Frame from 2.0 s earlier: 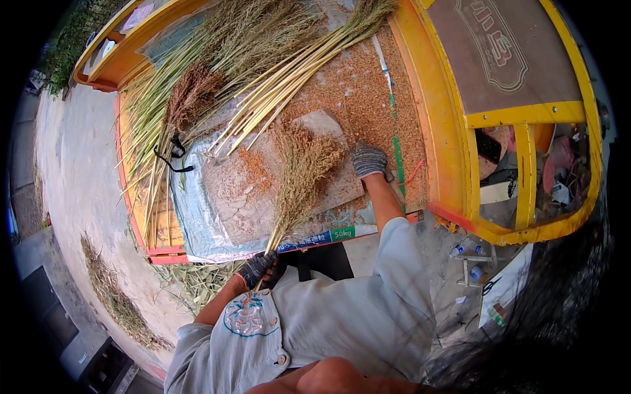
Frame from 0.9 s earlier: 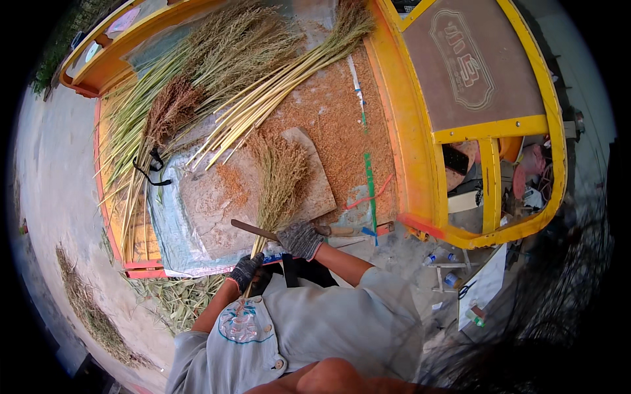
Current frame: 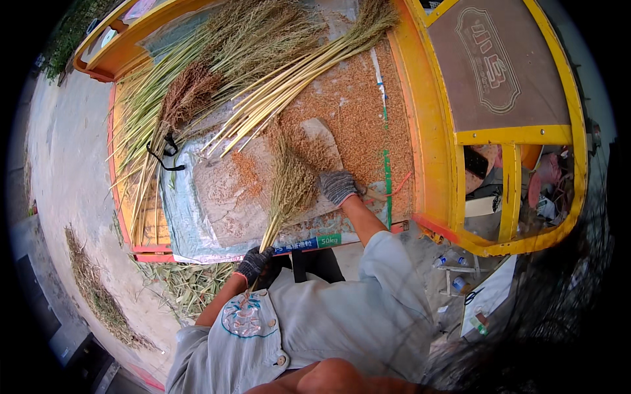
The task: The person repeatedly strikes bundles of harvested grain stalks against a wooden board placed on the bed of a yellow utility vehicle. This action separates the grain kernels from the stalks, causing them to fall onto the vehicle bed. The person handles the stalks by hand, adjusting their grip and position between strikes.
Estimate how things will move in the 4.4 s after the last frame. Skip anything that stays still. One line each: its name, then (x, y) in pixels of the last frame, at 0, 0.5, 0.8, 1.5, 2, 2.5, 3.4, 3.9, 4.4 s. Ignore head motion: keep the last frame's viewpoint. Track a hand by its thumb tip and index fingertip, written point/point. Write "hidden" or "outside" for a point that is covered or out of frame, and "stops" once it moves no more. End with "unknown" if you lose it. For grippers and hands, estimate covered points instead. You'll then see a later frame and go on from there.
metal scraping blade with handle: (310, 169) (287, 211) (345, 144) (275, 206) (303, 179) (338, 146) (283, 225) (311, 161) (300, 205)
left hand: (271, 248)/(270, 256) (275, 249)/(273, 257) (271, 253)/(269, 261) (284, 249)/(276, 246) (280, 247)/(277, 254) (275, 251)/(274, 258) stops
right hand: (319, 180)/(325, 179) (306, 211)/(314, 205) (342, 160)/(350, 164) (288, 220)/(295, 216) (316, 192)/(320, 189) (332, 168)/(340, 168) (302, 231)/(308, 225) (322, 169)/(327, 166) (307, 217)/(313, 212)

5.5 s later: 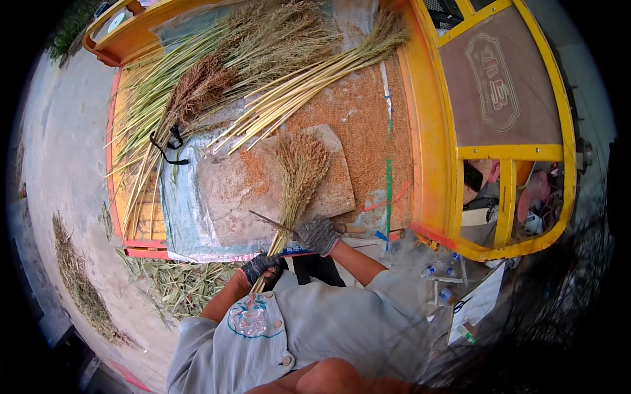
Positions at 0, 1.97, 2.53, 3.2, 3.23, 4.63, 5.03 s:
bundle of sorghum stalks: (296, 192) (296, 197) (295, 196) (293, 196) (293, 196) (289, 199) (286, 201)
metal scraping blade with handle: (281, 227) (293, 217) (290, 208) (284, 216) (287, 216) (332, 167) (306, 196)
left hand: (279, 257)/(277, 262) (272, 239)/(279, 252) (280, 249)/(272, 246) (277, 252)/(271, 251) (276, 254)/(270, 253) (268, 255)/(261, 251) (267, 257)/(259, 254)
right hand: (301, 230)/(305, 222) (301, 236)/(303, 223) (306, 218)/(309, 212) (308, 221)/(312, 216) (309, 219)/(312, 213) (341, 183)/(344, 176) (321, 205)/(326, 202)

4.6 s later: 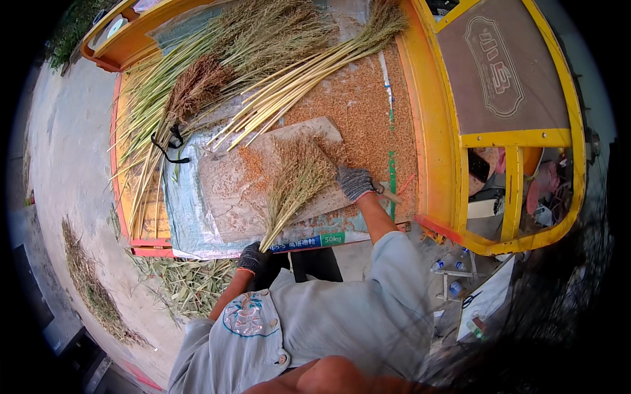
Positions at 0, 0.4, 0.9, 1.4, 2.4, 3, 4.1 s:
metal scraping blade with handle: (332, 161) (307, 192) (302, 201) (310, 197) (340, 146) (341, 149) (324, 152)
left hand: (271, 252)/(263, 248) (269, 254)/(262, 252) (270, 257)/(264, 255) (277, 261)/(274, 262) (278, 264)/(269, 263) (272, 263)/(262, 264) (269, 256)/(271, 259)
right hand: (342, 177)/(345, 169) (322, 200)/(327, 197) (321, 206)/(325, 202) (319, 209)/(326, 204) (348, 160)/(355, 161) (346, 161)/(353, 160) (331, 168)/(339, 162)

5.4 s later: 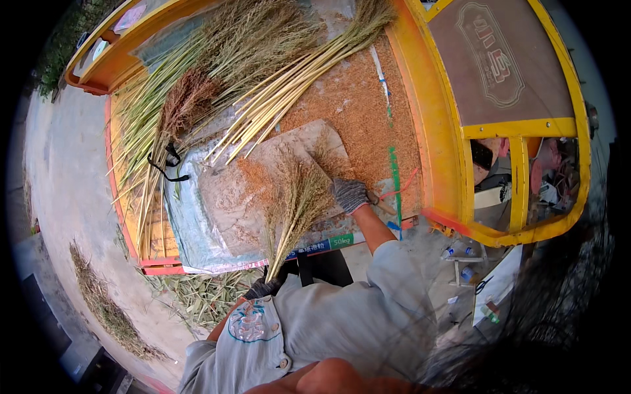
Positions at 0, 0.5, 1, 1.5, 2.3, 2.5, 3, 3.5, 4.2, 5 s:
bundle of sorghum stalks: (294, 212) (279, 191) (263, 170) (306, 171) (287, 174) (309, 171) (291, 177) (291, 175) (306, 179) (316, 189)
metal scraping blade with handle: (324, 172) (356, 171) (318, 174) hidden hidden hidden hidden hidden hidden hidden
left hand: (271, 271)/(278, 274) (266, 264)/(267, 264) (245, 251)/(259, 257) (276, 259)/(274, 254) (272, 259)/(279, 253) (275, 263)/(285, 258) (273, 250)/(275, 245) (275, 249)/(279, 241) (274, 257)/(282, 257) (290, 250)/(290, 253)
right hand: (331, 189)/(337, 183) (351, 181)/(357, 180) (330, 180)/(338, 177) (344, 156)/(349, 159) (287, 203)/(291, 200) (291, 196)/(289, 187) (302, 192)/(296, 180) (307, 185)/(300, 175) (317, 179)/(310, 168) (304, 208)/(300, 186)

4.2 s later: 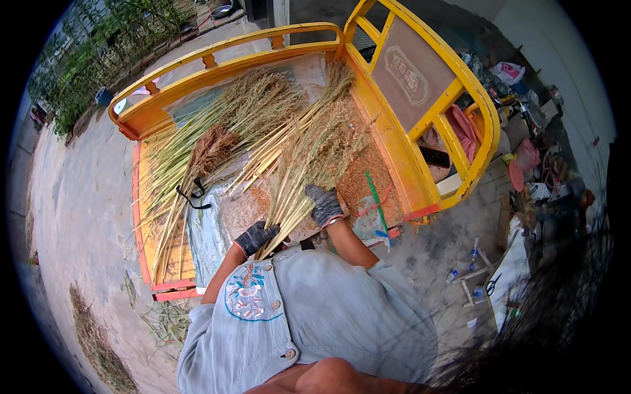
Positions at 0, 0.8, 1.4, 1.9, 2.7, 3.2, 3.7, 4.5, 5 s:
bundle of sorghum stalks: (299, 182) (306, 186) (304, 202) (292, 213) (286, 213) (285, 216) (286, 221) stops
metal scraping blade with handle: hidden hidden hidden (312, 217) (336, 211) (299, 226) (319, 203) (298, 220) (289, 230)
left hand: (279, 228)/(285, 235) (290, 225)/(292, 237) (284, 244)/(273, 238) (280, 258)/(267, 257) (259, 253)/(258, 252) (272, 264)/(264, 265) (264, 269)/(259, 269) stops
right hand: (308, 190)/(302, 186) (300, 205)/(296, 193) (301, 199)/(299, 199) (314, 229)/(328, 220) (334, 220)/(331, 219) (313, 234)/(316, 232) (323, 212)/(330, 212) (311, 227)/(316, 226) (306, 234)/(311, 234)

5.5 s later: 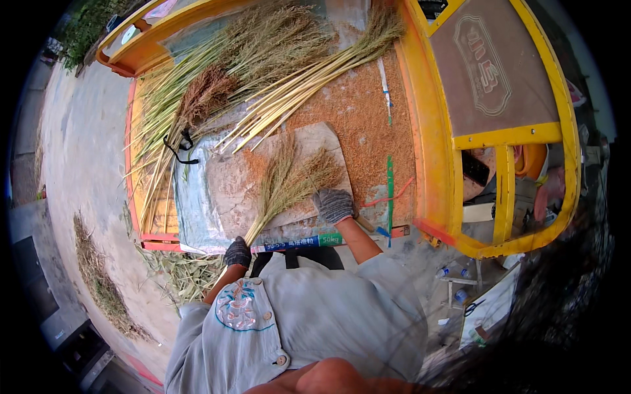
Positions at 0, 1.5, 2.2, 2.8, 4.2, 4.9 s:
bundle of sorghum stalks: (278, 195) (279, 200) (284, 193) (285, 190) (296, 199) (293, 194)
metal scraping blade with handle: (311, 187) (286, 199) (278, 213) (305, 181) (289, 206) (282, 210)
left hand: (246, 247)/(241, 245) (254, 251)/(244, 240) (266, 236)/(255, 238) (254, 234)/(250, 235) (274, 254)/(266, 244) (279, 239)/(276, 245)
right hand: (315, 197)/(323, 197) (293, 209)/(303, 207) (288, 225)/(296, 223) (312, 199)/(321, 198) (298, 221)/(302, 213) (299, 220)/(302, 217)

